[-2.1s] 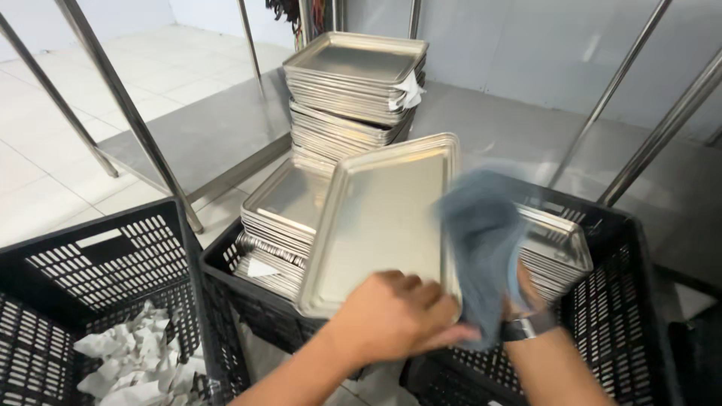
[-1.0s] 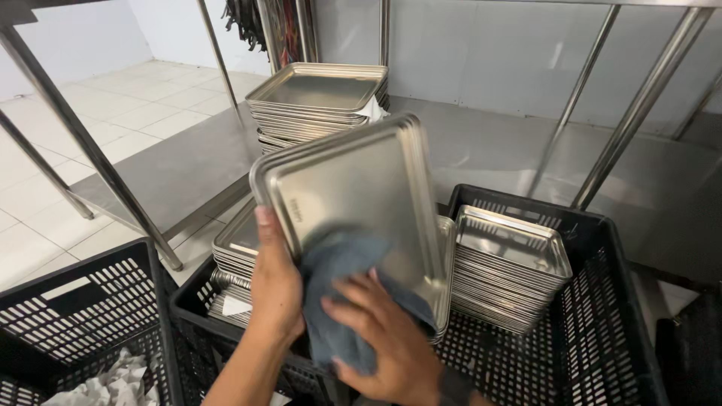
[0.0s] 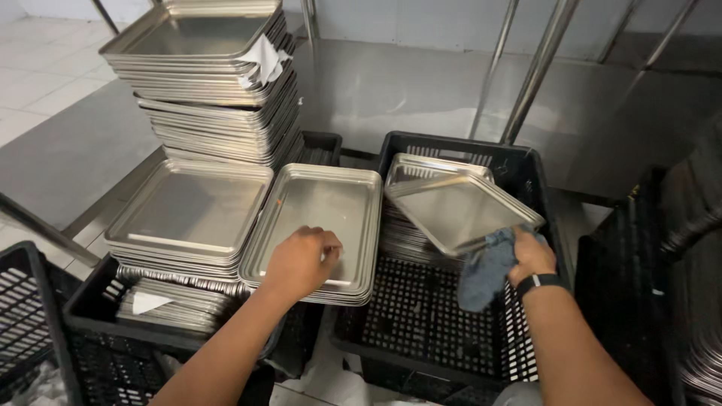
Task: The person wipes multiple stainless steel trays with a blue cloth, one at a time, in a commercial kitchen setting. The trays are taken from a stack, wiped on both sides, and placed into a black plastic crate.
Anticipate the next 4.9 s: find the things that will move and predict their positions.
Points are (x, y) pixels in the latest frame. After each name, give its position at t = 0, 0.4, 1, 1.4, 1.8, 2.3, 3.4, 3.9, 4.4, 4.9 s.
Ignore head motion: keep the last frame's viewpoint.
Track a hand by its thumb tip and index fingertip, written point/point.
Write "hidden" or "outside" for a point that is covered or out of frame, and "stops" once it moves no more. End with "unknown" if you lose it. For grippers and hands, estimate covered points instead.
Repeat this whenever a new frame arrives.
blue cloth: (489, 268) (444, 244) (397, 260) (351, 221) (364, 210) (211, 234) (305, 335) (197, 257) (349, 224) (348, 201)
bunch of steel trays: (463, 211) (439, 188) stops
bunch of steel trays: (318, 229) (307, 226) (284, 228) (227, 230) (230, 220) (232, 253) (203, 248) (235, 249) (207, 237) (205, 207)
left hand: (337, 253)/(336, 252) (361, 298)/(350, 294) (283, 261)/(288, 244) (190, 265)/(202, 239) (176, 244)/(177, 225) (161, 241)/(214, 243) (130, 236)/(173, 233) (135, 223)/(186, 237) (89, 216)/(158, 243) (104, 218)/(171, 220)
right hand: (516, 226)/(510, 228) (431, 218)/(433, 204) (361, 231)/(356, 225) (328, 238)/(326, 218) (336, 233)/(331, 198) (209, 294)/(207, 222) (308, 249)/(304, 236) (201, 320)/(186, 249) (367, 226)/(360, 188) (346, 227)/(359, 174)

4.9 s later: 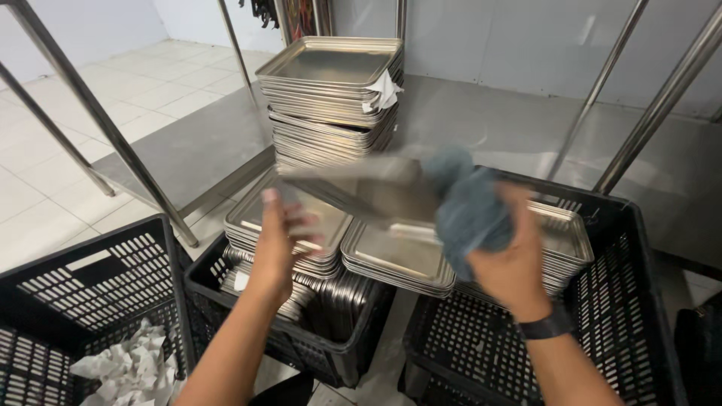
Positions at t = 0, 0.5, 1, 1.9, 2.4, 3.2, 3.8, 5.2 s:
blue cloth: (468, 212) (386, 243) (371, 240) (432, 264) (610, 189) (545, 214) (480, 292) (435, 244)
bunch of steel trays: (367, 194) (351, 264) (361, 278) (366, 255) (460, 236) (536, 219) (528, 222) (528, 222)
bunch of steel trays: (400, 248) (400, 248) (400, 248) (400, 248) (406, 237) (412, 225) (409, 233) (387, 199)
left hand: (266, 193)/(301, 206) (289, 239)/(314, 237) (295, 240)/(322, 242) (293, 204)/(318, 216) (417, 210)/(423, 216) (430, 285)/(429, 280) (404, 259)/(400, 250) (333, 198)/(339, 195)
right hand: (461, 236)/(484, 190) (386, 261)/(396, 207) (370, 226)/(387, 197) (445, 273)/(440, 236) (593, 221)/(647, 155) (555, 235)/(551, 202) (454, 268)/(469, 255) (426, 254)/(435, 232)

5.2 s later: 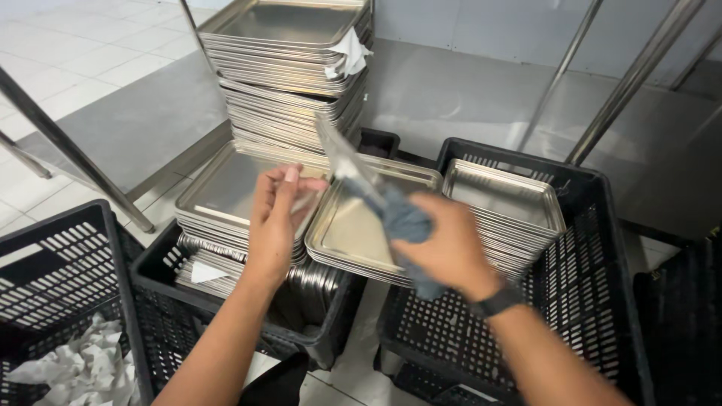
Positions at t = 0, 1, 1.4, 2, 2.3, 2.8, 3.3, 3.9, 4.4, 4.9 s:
blue cloth: (404, 228) (220, 243) (340, 208) (343, 218) (249, 222) (399, 176) (435, 143) (356, 196) (412, 192) (334, 247)
bunch of steel trays: (352, 178) (317, 233) (285, 241) (279, 218) (330, 193) (333, 227) (309, 219) (299, 234) (308, 206) (289, 133)
left hand: (290, 178)/(298, 173) (187, 196)/(242, 192) (192, 199)/(234, 208) (196, 194)/(235, 204) (281, 228)/(275, 226) (294, 244)/(272, 261) (218, 227)/(219, 260) (271, 256)/(239, 266) (150, 172)/(196, 220) (122, 193)/(168, 163)
right hand: (394, 239)/(404, 214) (229, 287)/(221, 210) (330, 219)/(358, 195) (340, 210)/(347, 207) (258, 262)/(273, 191) (413, 155)/(408, 151) (474, 129)/(445, 113) (373, 181)/(369, 160) (450, 162)/(409, 153) (364, 210)/(344, 204)

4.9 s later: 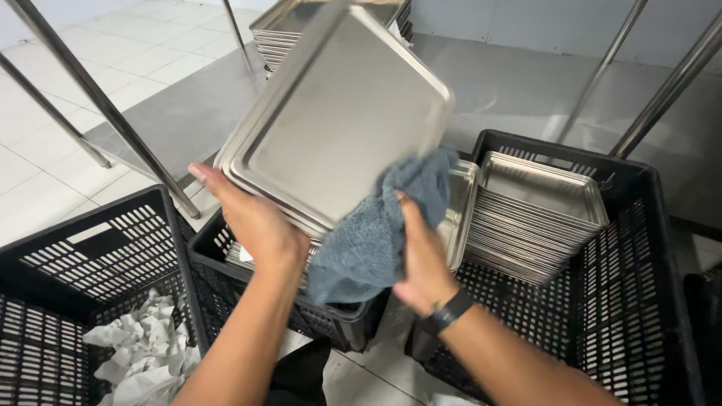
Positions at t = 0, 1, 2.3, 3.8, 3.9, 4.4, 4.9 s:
blue cloth: (378, 231) (421, 220) (563, 227) (333, 218) (333, 206) (390, 211) (296, 204)
bunch of steel trays: (336, 122) (329, 189) (500, 210) (553, 184) stops
bunch of steel trays: (453, 214) (453, 214) (453, 214) (349, 235) (344, 232) (324, 235) (331, 225)
left hand: (195, 176)/(227, 153) (254, 143)/(292, 142) (420, 213)/(410, 215) (276, 223)/(299, 221) (270, 222)/(297, 219) (259, 221)/(286, 223) (259, 225)/(278, 213)
right hand: (407, 195)/(386, 190) (411, 258)/(386, 232) (583, 216)/(576, 219) (296, 255)/(301, 217) (318, 233)/(323, 204) (366, 228)/(380, 212) (277, 231)/(279, 195)

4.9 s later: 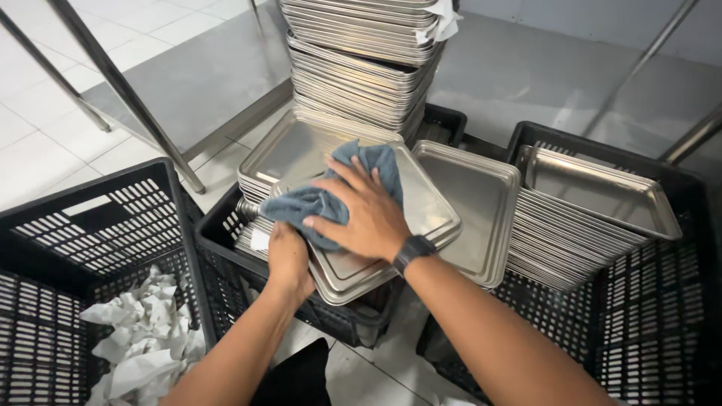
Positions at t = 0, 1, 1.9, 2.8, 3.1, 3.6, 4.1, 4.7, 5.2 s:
blue cloth: (333, 194) (587, 178) (487, 172) (703, 348) (616, 377) (555, 374) (511, 352) (529, 342) (534, 247)
bunch of steel trays: (367, 220) (497, 209) (501, 223) (604, 291) (571, 319) (524, 316) (503, 293) (496, 298) (518, 321)
bunch of steel trays: (468, 212) (468, 212) (468, 212) (468, 212) (468, 212) (468, 212) (468, 212) (470, 200) (485, 191)
left hand: (286, 213)/(307, 201) (484, 272)/(478, 242) (404, 168)/(418, 182) (529, 219)/(503, 215) (513, 270)/(484, 262) (506, 267)/(482, 263) (508, 265)/(482, 261) (501, 267)/(493, 255) (514, 223)/(505, 214)
right hand: (310, 223)/(313, 183) (556, 206)/(558, 165) (430, 236)/(462, 180) (717, 311)/(698, 296) (636, 335)/(640, 359) (581, 344)/(567, 340) (530, 344)/(528, 350) (535, 314)/(535, 314) (529, 239)/(527, 201)

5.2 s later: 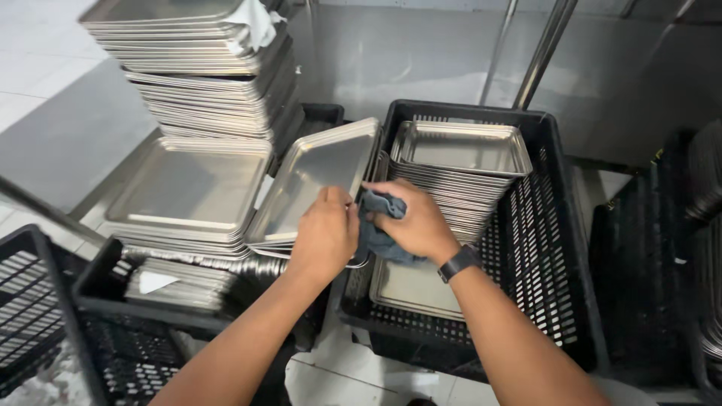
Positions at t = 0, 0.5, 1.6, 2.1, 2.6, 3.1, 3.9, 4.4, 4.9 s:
blue cloth: (381, 223) (409, 218) (267, 135) (316, 150) (289, 260) (266, 211) (330, 267) (479, 243) (496, 263)
bunch of steel trays: (316, 186) (292, 152) (284, 220) (264, 196) (259, 229) (279, 271) (278, 258) (408, 227) (417, 263)
left hand: (354, 207)/(345, 202) (215, 161)/(233, 162) (208, 230)/(220, 266) (181, 229)/(223, 235) (122, 223)/(191, 223) (166, 245)/(181, 240) (147, 219)/(178, 230) (328, 188)/(341, 203) (368, 258)/(362, 248)
right hand: (373, 218)/(367, 183) (417, 179)/(412, 178) (256, 155)/(276, 111) (306, 154)/(327, 129) (309, 279)/(283, 246) (257, 217)/(270, 181) (350, 300)/(330, 267) (469, 281)/(469, 254) (452, 281)/(449, 278)

